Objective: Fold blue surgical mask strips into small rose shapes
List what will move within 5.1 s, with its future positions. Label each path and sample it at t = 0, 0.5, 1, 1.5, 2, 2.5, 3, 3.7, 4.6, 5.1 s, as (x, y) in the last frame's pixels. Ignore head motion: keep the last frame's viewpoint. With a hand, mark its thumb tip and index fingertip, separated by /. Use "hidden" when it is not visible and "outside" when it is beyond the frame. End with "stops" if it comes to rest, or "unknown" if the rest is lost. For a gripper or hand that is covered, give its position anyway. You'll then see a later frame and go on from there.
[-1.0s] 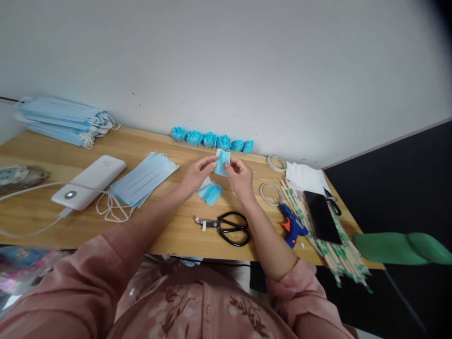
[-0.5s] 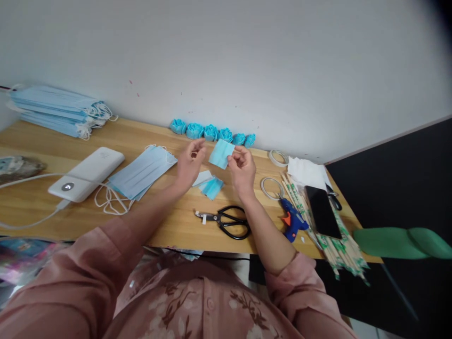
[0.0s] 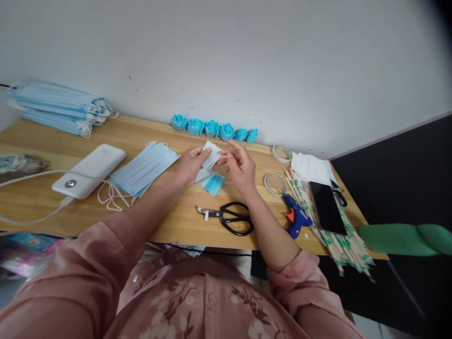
blue and white mask fabric piece: (211, 155) (215, 163) (215, 158) (215, 153) (218, 155) (220, 154) (219, 155) (220, 155) (211, 146) (213, 152)
right hand: (227, 154)/(226, 142) (218, 161)/(221, 145) (220, 158)/(225, 141) (234, 153)/(229, 145) (227, 157)/(226, 159) (228, 153)/(229, 161) (228, 154)/(229, 160) (222, 159)/(221, 151) (227, 155)/(228, 146) (223, 163)/(215, 152)

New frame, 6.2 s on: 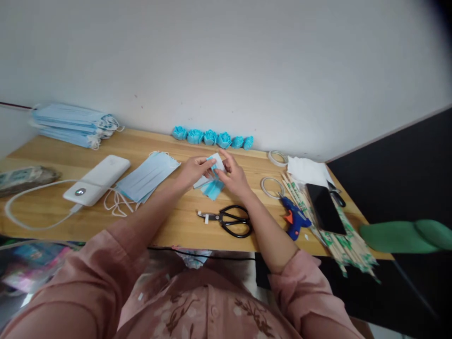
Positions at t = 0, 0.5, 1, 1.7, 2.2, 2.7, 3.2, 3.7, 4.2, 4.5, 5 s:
blue and white mask fabric piece: (216, 163) (217, 158) (214, 160) (217, 154) (217, 157) (218, 154) (217, 155) (220, 156) (217, 159) (216, 159) (212, 153)
left hand: (219, 160)/(213, 169) (215, 153)/(213, 162) (218, 159)/(215, 160) (217, 156)/(216, 159) (213, 155)/(215, 159) (215, 153)/(217, 160) (215, 159)/(214, 164) (218, 158)/(217, 161) (217, 162)/(215, 170) (216, 160)/(214, 166) (214, 153)/(211, 160)
right hand: (216, 170)/(217, 150) (222, 162)/(222, 148) (226, 162)/(226, 147) (225, 163)/(223, 159) (225, 160)/(226, 163) (225, 160)/(227, 163) (220, 163)/(228, 147) (221, 161)/(226, 149) (224, 160)/(225, 154) (227, 158)/(228, 152) (220, 164)/(222, 159)

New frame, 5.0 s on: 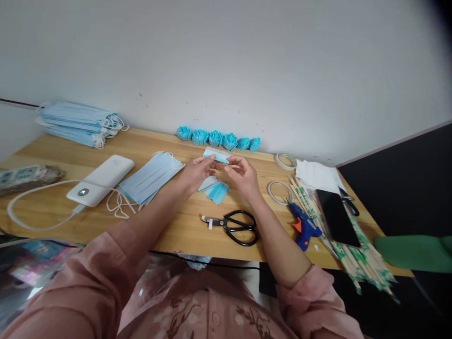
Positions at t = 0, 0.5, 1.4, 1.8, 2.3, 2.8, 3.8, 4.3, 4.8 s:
blue and white mask fabric piece: (217, 155) (218, 160) (219, 160) (217, 162) stops
left hand: (219, 155)/(216, 163) (216, 157)/(216, 159) (217, 161)/(219, 163) (218, 162)/(219, 161) (220, 165)/(221, 164) (220, 163)/(221, 165) (217, 163)/(222, 163) (219, 154)/(222, 164) (220, 167)/(220, 162)
right hand: (225, 167)/(227, 161) (226, 169)/(225, 168) (229, 166)/(231, 168) (227, 167)/(228, 168) (224, 171)/(223, 164) (224, 174)/(222, 162) (229, 164)/(230, 168) stops

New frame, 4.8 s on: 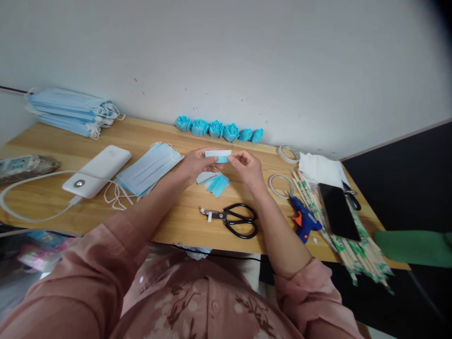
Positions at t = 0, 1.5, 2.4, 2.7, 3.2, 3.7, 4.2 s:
left hand: (221, 159)/(221, 154) (222, 153)/(218, 163) (219, 150)/(217, 156) stops
right hand: (229, 157)/(232, 159) (225, 157)/(228, 164) (233, 156)/(228, 148) (225, 165)/(218, 158) (225, 163)/(219, 162) (226, 162)/(221, 158) (223, 164)/(219, 155)

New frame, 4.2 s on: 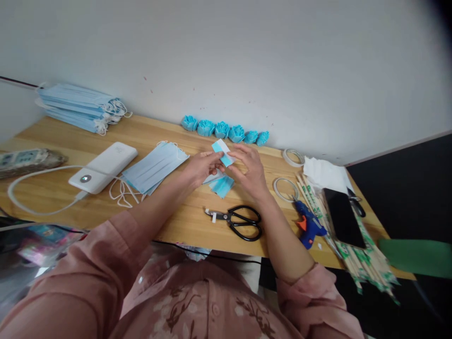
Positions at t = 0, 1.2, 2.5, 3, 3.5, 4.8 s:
blue and white mask fabric piece: (222, 152) (224, 151) (225, 151) (225, 151) (227, 153) (230, 158)
right hand: (229, 165)/(226, 156) (231, 159)/(232, 162) (233, 163)/(231, 161) (243, 154)/(237, 153) (236, 158)/(237, 151) (238, 156)/(236, 159)

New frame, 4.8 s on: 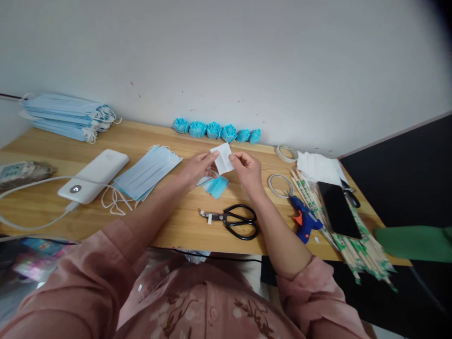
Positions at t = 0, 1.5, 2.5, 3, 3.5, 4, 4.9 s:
blue and white mask fabric piece: (222, 158) (219, 149) (220, 149) (220, 151) (220, 152) stops
left hand: (220, 151)/(222, 160) (216, 151)/(214, 154) (220, 153)/(217, 158) (214, 142)/(214, 157) (221, 155)/(217, 159) (220, 152)/(216, 159) (218, 152)/(214, 157)

